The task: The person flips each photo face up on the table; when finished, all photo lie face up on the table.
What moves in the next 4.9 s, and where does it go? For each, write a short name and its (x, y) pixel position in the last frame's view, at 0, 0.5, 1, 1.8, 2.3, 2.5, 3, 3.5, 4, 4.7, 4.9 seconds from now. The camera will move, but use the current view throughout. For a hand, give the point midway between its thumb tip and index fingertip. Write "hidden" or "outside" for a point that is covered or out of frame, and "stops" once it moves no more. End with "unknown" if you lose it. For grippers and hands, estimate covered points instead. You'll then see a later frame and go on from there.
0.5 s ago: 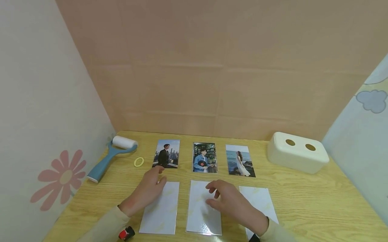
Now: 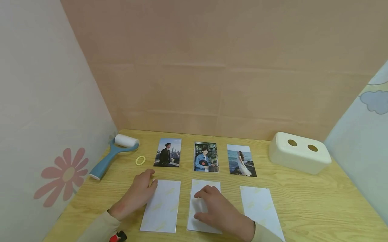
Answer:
photo of woman among autumn trees: (161, 206) (161, 206) (161, 206) (161, 206) (160, 204) (161, 205) (166, 203) (178, 199) (181, 200) (177, 199) (174, 200)
right hand: (196, 211) (180, 220) (177, 223) (177, 223) (177, 224) (176, 221) (173, 201) (178, 190) (188, 181) (188, 182) (186, 184)

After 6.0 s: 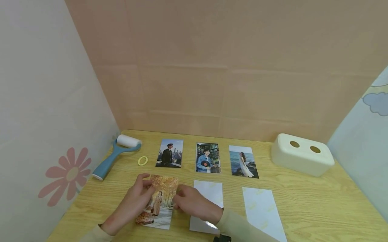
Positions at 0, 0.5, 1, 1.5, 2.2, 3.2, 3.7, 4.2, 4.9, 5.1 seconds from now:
photo of woman by a window: (210, 199) (210, 199) (210, 199) (210, 199) (210, 199) (210, 199) (210, 199) (210, 199) (218, 207) (220, 206)
left hand: (154, 181) (154, 183) (155, 183) (168, 183) (185, 184) (197, 184) (198, 185) (199, 184) (199, 176) (199, 174)
right hand: (175, 201) (175, 196) (175, 196) (183, 192) (202, 198) (225, 222) (227, 222) (225, 222) (222, 215) (221, 211)

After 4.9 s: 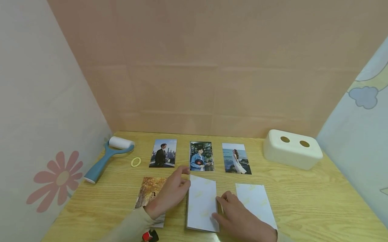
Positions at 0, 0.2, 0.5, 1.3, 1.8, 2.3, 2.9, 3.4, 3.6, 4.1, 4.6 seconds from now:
photo of woman by a window: (202, 203) (203, 202) (206, 202) (212, 200) (215, 198) (212, 196) (207, 195) (203, 200) stops
right hand: (216, 212) (215, 208) (212, 203) (214, 190) (222, 181) (225, 180) (225, 185) (221, 193) (220, 195) stops

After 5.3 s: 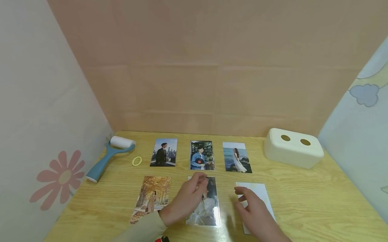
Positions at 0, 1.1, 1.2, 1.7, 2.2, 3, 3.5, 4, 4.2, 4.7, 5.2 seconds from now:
photo of man with umbrella: (256, 203) (256, 203) (256, 203) (256, 203) (258, 207) (259, 207) (260, 206) (261, 203) (263, 203) (263, 197) (264, 195)
left hand: (211, 178) (239, 180) (241, 181) (245, 180) (244, 176) (244, 171) (248, 173) (250, 175) (250, 176) (247, 176) (245, 176)
right hand: (239, 197) (270, 219) (274, 222) (278, 222) (277, 222) (271, 215) (268, 206) (268, 201) (272, 197) (286, 191) (286, 192)

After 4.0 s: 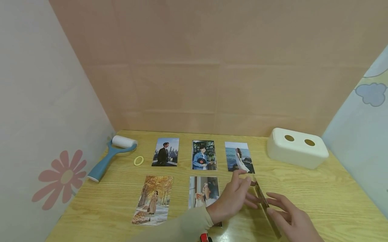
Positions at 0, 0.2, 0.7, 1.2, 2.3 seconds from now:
photo of man with umbrella: (265, 206) (267, 205) (267, 200) (268, 198) (251, 201)
left hand: (253, 176) (253, 177) (250, 177) (248, 177) (241, 181)
right hand: (272, 202) (276, 198) (290, 193) (290, 193) (268, 203)

